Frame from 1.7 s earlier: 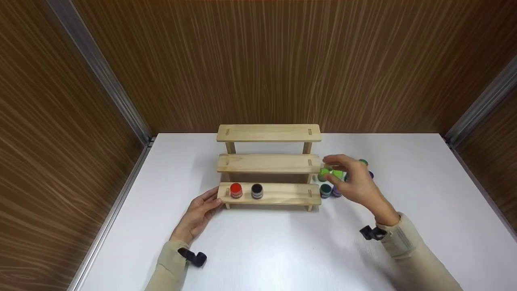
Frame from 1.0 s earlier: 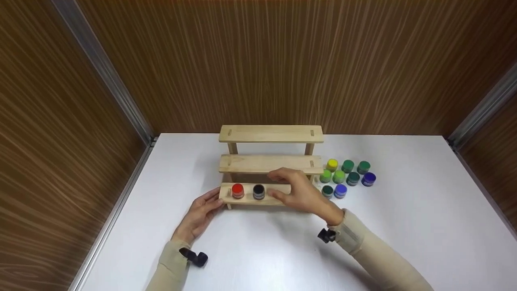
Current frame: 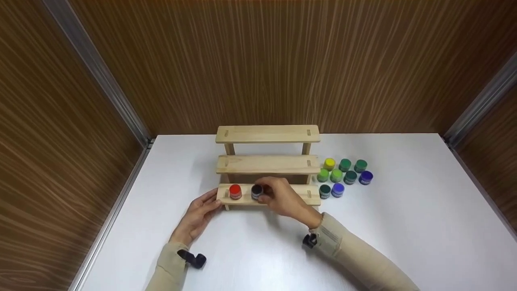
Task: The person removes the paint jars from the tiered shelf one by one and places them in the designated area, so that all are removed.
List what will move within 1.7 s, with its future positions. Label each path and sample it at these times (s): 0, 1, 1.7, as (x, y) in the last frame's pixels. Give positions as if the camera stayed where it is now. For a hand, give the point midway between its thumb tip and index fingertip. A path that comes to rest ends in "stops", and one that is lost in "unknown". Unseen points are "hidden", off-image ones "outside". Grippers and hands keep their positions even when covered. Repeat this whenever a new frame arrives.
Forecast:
black paint jar: (257, 192) (279, 179) (313, 175)
right hand: (262, 190) (283, 177) (318, 173)

